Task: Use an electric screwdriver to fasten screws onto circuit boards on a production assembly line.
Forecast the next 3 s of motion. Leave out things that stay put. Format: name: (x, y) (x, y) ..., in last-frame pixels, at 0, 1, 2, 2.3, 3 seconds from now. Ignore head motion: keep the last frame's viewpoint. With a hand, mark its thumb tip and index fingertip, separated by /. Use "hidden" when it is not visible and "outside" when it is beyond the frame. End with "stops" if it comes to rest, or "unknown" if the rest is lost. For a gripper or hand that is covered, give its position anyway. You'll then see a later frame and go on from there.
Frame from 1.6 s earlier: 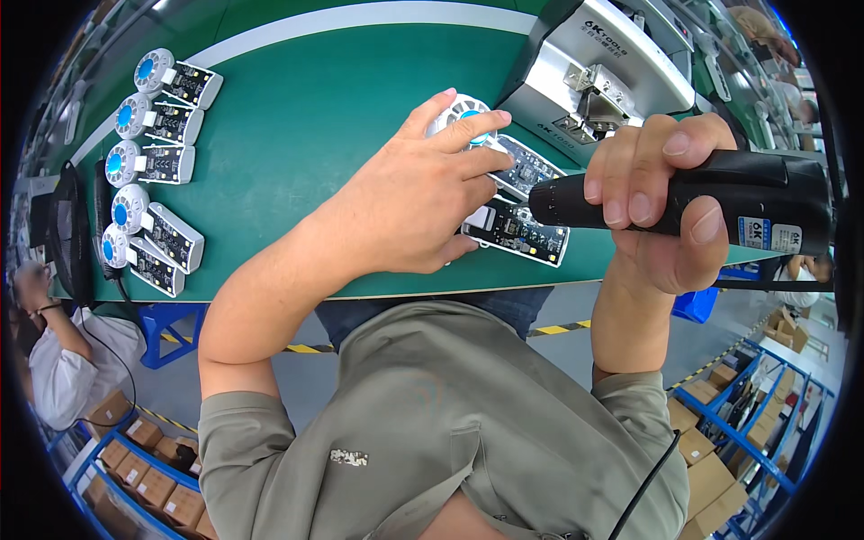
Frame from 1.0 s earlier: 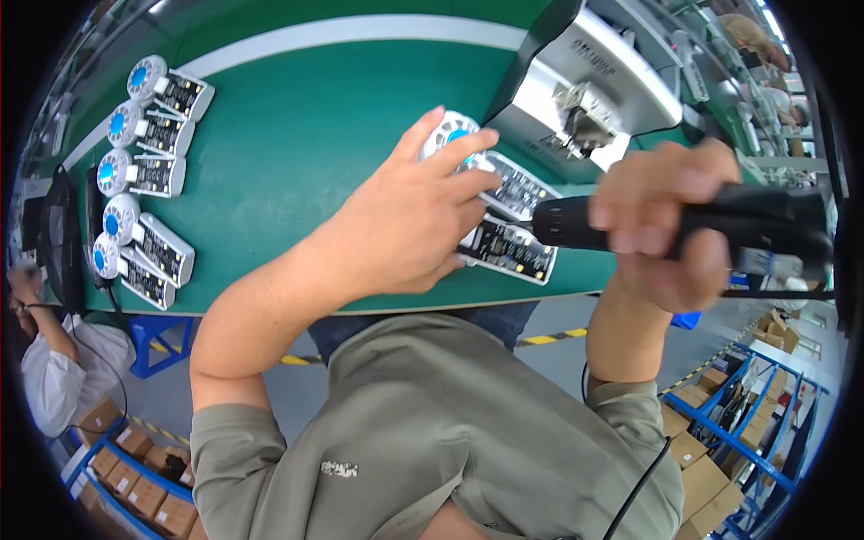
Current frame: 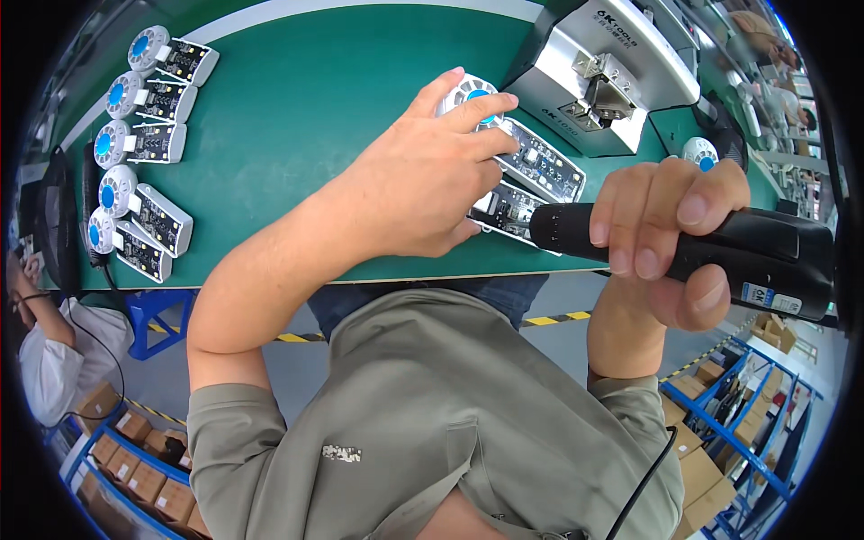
black electric screwdriver: (689, 247) (735, 255) (695, 189) (695, 184) (690, 167)
white handheld fan with exposed circuit board: (520, 144) (515, 153) outside outside hidden
white handheld fan with exposed circuit board: (499, 209) (515, 227) outside outside hidden
left hand: (473, 211)/(479, 182) (485, 193)/(492, 166) outside outside (321, 267)/(327, 261)
right hand: (705, 299)/(695, 211) (772, 281)/(766, 237) (712, 180)/(705, 155) (710, 177)/(702, 152) (710, 155)/(702, 143)

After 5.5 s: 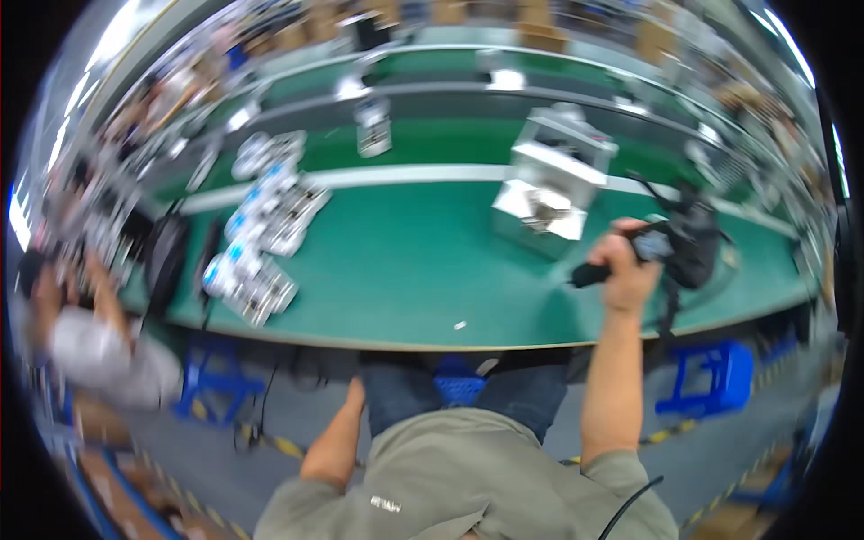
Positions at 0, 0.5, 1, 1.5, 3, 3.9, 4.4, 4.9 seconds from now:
black electric screwdriver: (624, 255) (631, 254) (622, 245) (624, 248) (643, 236) (638, 234) (638, 239) (635, 240)
left hand: (377, 382)/(378, 373) (328, 372)/(331, 370) (398, 247)/(399, 239) (468, 190)/(462, 184) (476, 196)/(473, 192) (480, 196)/(477, 192) (474, 187)/(469, 182) (477, 162)/(472, 161)
right hand: (611, 241)/(619, 222) (626, 235)/(624, 220) (615, 237)/(614, 217) (620, 246)/(619, 224) (645, 230)/(638, 210) (652, 230)/(645, 210) (638, 234)/(632, 213) (636, 243)/(631, 219)

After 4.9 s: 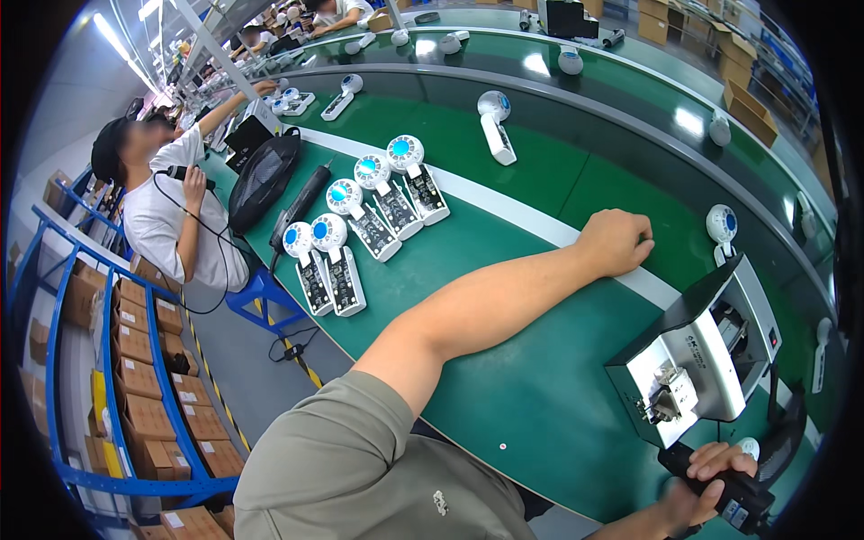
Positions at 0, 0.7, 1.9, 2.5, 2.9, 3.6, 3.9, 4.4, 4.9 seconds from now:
black electric screwdriver: (715, 483) (718, 479) (715, 485) (714, 496) (728, 478) (706, 464) (720, 478) (732, 459) (739, 504)
white handheld fan with exposed circuit board: (724, 238) (724, 238) (642, 199) (682, 196) (756, 271) (737, 279) (681, 238) (496, 410) (547, 465)
white handheld fan with exposed circuit board: (821, 351) (821, 351) (821, 351) (821, 351) (821, 351) (759, 250) (699, 201) (506, 378) (578, 439)
left hand: (642, 247)/(638, 242) (633, 241)/(632, 231) (630, 215)/(644, 207) (664, 200)/(681, 197) (735, 277)/(749, 281) (731, 298)/(734, 273) (679, 249)/(677, 215) (505, 407)/(525, 376) (525, 465)/(574, 444)
right hand: (713, 489)/(734, 456) (717, 481)/(738, 451) (714, 484)/(737, 451) (715, 491)/(736, 459) (714, 492)/(733, 465) (719, 500)/(744, 457) (723, 484)/(746, 449) (745, 442)/(756, 422) (760, 496)/(794, 451)

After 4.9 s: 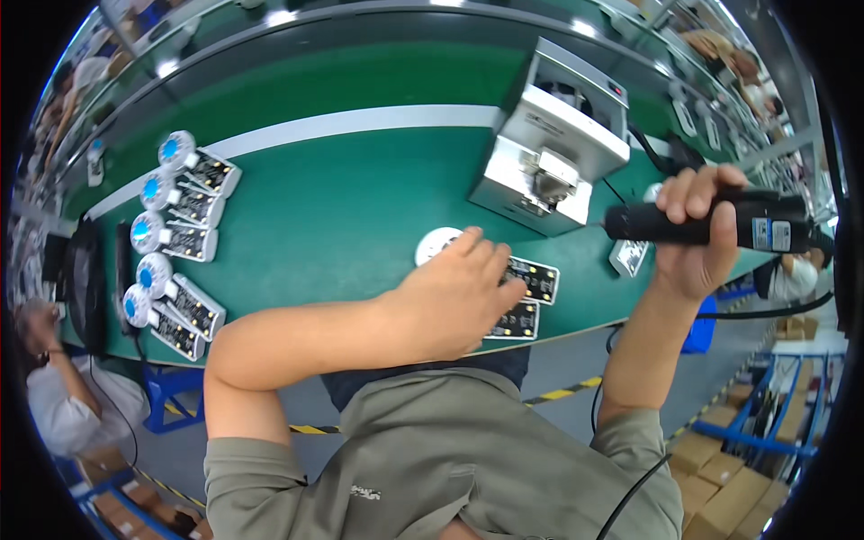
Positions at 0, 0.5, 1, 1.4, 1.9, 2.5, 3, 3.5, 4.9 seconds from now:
black electric screwdriver: (705, 223) (678, 189) (678, 244) (669, 238) (667, 225) (674, 190) (674, 284) (659, 293) (650, 290)
white handheld fan with exposed circuit board: (494, 319) (503, 302) stops
left hand: (475, 335)/(501, 286) (483, 316)/(509, 274) (478, 321)/(507, 271) (472, 319)/(509, 270) (479, 310)/(508, 270) unknown
right hand: (721, 204)/(720, 155) (674, 169)/(661, 130) (673, 239)/(679, 191) (673, 236)/(669, 196) (660, 222)/(652, 202) (689, 186)/(671, 137) (676, 291)/(682, 243) (649, 315)/(656, 280) (653, 306)/(656, 258)

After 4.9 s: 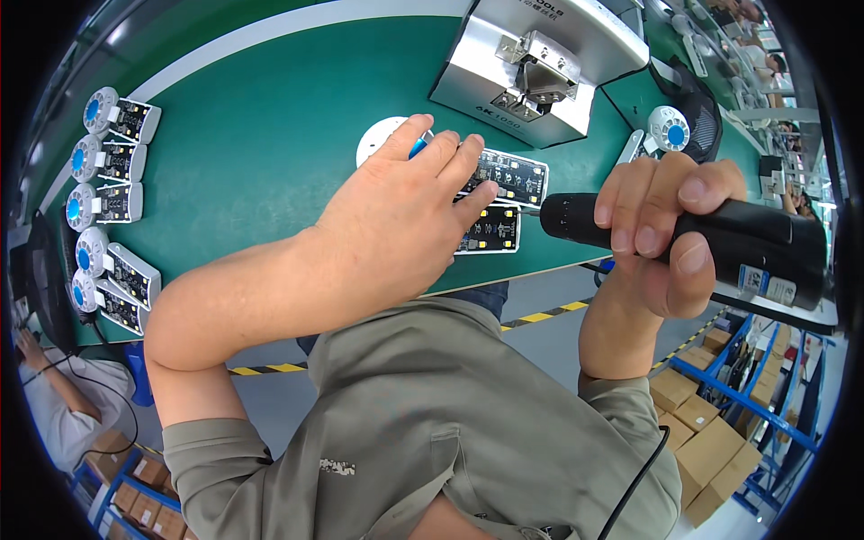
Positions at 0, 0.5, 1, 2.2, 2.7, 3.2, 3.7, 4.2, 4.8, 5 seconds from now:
black electric screwdriver: (684, 236) (681, 207) (720, 110) (684, 277) (662, 300) (730, 258) (725, 108) (663, 133) (673, 155) (640, 155)
right hand: (686, 258)/(697, 192) (670, 227)/(674, 165) (719, 94)/(705, 15) (704, 325)/(719, 256) (640, 356)/(689, 292) (773, 306)/(788, 258) (728, 104)/(723, 43) (630, 114)/(630, 60) (623, 124)/(656, 77) (607, 133)/(619, 86)

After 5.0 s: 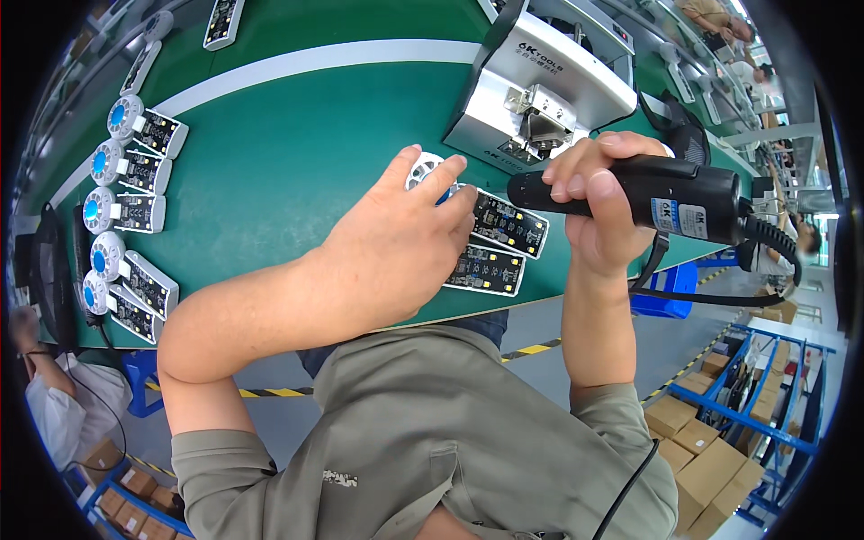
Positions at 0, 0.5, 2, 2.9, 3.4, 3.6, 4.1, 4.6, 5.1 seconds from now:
black electric screwdriver: (625, 194) (673, 241) (638, 247) (717, 202) (680, 168) (651, 255) (614, 249) (604, 238) (709, 188)
left hand: (440, 244)/(452, 215) (469, 233)/(482, 189) (443, 265)/(452, 221) (433, 270)/(445, 231) (437, 262)/(448, 228) (438, 258)/(445, 235) (443, 248)/(446, 238) (442, 250)/(446, 244) (436, 268)/(446, 241)
right hand: (598, 176)/(609, 135) (690, 246)/(719, 184) (626, 254)/(634, 186) (752, 184)/(767, 149) (691, 144)/(678, 98) (669, 258)/(672, 195) (604, 263)/(605, 193) (572, 256)/(578, 205) (742, 167)/(757, 134)

